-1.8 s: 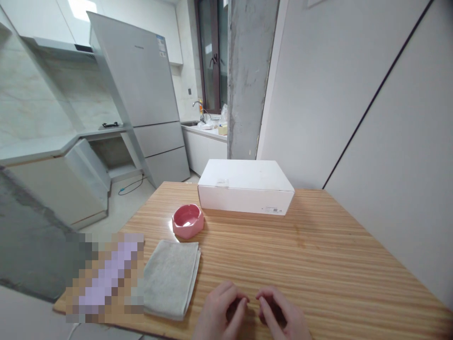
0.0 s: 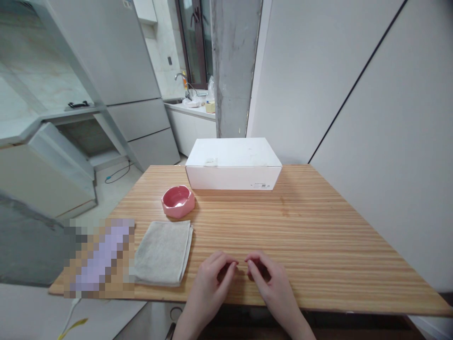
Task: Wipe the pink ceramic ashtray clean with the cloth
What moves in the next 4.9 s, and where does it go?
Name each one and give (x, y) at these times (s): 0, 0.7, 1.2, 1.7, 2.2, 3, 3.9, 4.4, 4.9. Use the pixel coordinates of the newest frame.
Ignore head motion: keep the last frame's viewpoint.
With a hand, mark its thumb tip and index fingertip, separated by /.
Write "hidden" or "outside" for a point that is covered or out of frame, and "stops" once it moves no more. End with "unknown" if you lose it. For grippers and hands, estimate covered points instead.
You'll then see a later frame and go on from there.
pink ceramic ashtray: (178, 201) (178, 201) (178, 201) (179, 200) (192, 196) hidden (235, 200) stops
light grey cloth: (163, 252) (163, 252) (163, 252) (163, 252) (163, 252) (163, 252) (170, 245) (227, 272) (244, 265)
left hand: (235, 264)/(240, 272) (235, 264)/(241, 271) (237, 267)/(243, 271) (186, 204)/(168, 185) (201, 197)/(190, 188) unknown
right hand: (248, 262)/(245, 268) (248, 262)/(244, 266) (248, 262)/(245, 267) (248, 262)/(245, 267) (248, 261)/(245, 265) (250, 262)/(247, 268) (251, 257)/(246, 257) (246, 246)/(233, 253) (254, 245)/(253, 261)

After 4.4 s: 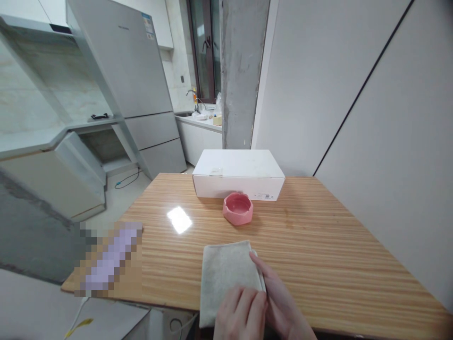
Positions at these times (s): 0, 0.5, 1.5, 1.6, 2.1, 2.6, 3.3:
pink ceramic ashtray: (238, 209) (238, 209) (241, 213) (241, 217) (238, 225) (236, 233) (239, 227)
light grey cloth: (228, 276) (245, 270) (251, 195) (250, 199) (246, 210) (242, 209) (248, 204)
left hand: (260, 300)/(266, 298) (291, 332)/(284, 308) (247, 229)/(237, 197) (251, 233)/(239, 199) unknown
right hand: (247, 254)/(235, 262) (256, 254)/(254, 271) (252, 204)/(250, 196) (255, 215)/(250, 201) (257, 243)/(241, 226) (249, 238)/(233, 221) (245, 229)/(237, 225)

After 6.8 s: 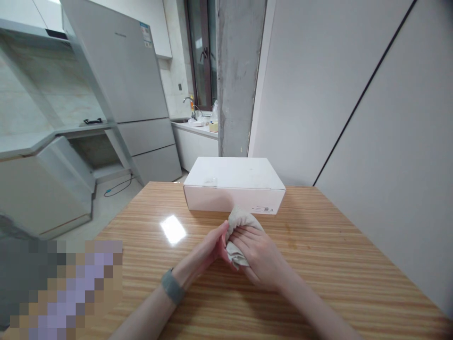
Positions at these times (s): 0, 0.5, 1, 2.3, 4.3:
pink ceramic ashtray: (228, 248) (232, 237) hidden (229, 254) (229, 243)
left hand: (227, 223)/(239, 231) (236, 231)/(242, 223) unknown
right hand: (234, 260)/(225, 243) (240, 251)/(230, 236) (238, 260)/(227, 243) (240, 261)/(228, 245) (243, 261)/(232, 241)

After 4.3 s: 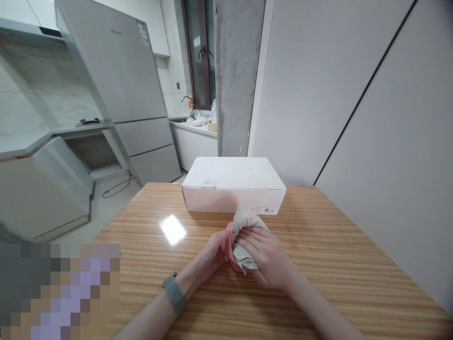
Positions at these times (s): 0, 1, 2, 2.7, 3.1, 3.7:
pink ceramic ashtray: (229, 246) (228, 249) (229, 247) (231, 240) (230, 238) (228, 236)
right hand: (244, 264)/(232, 243) (241, 265)/(230, 244) (242, 260)/(230, 242) (242, 254)/(230, 236) (239, 270)/(226, 247) (240, 256)/(229, 237)

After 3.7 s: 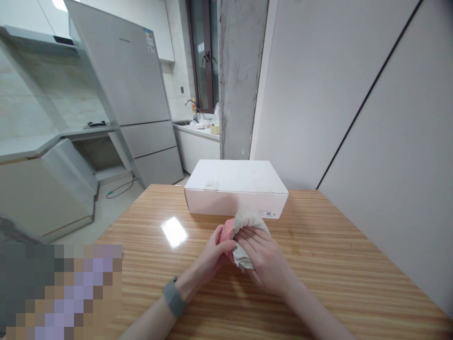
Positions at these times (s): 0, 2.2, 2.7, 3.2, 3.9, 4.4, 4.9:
pink ceramic ashtray: (229, 239) (225, 259) (228, 239) (230, 238) (228, 242) stops
light grey cloth: (247, 236) (242, 245) (246, 237) (248, 236) (245, 237) (244, 239) (243, 240)
left hand: (236, 242)/(238, 230) (230, 229)/(234, 225) (236, 242)/(237, 237) (238, 244)/(236, 238) (236, 245)/(235, 234) (231, 233)/(239, 238) (233, 232)/(241, 233)
right hand: (241, 260)/(231, 240) (238, 272)/(226, 254) (240, 261)/(231, 244) (241, 258)/(230, 242) (240, 259)/(230, 244) stops

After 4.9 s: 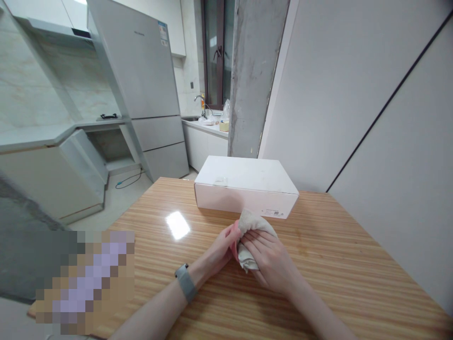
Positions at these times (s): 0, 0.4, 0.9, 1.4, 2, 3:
pink ceramic ashtray: (236, 240) (236, 241) (237, 237) (238, 243) (237, 241) (235, 251)
right hand: (247, 258)/(238, 240) (248, 260)/(237, 240) (249, 257)/(239, 237) (253, 262)/(241, 241) (252, 262)/(239, 241) (250, 269)/(237, 248)

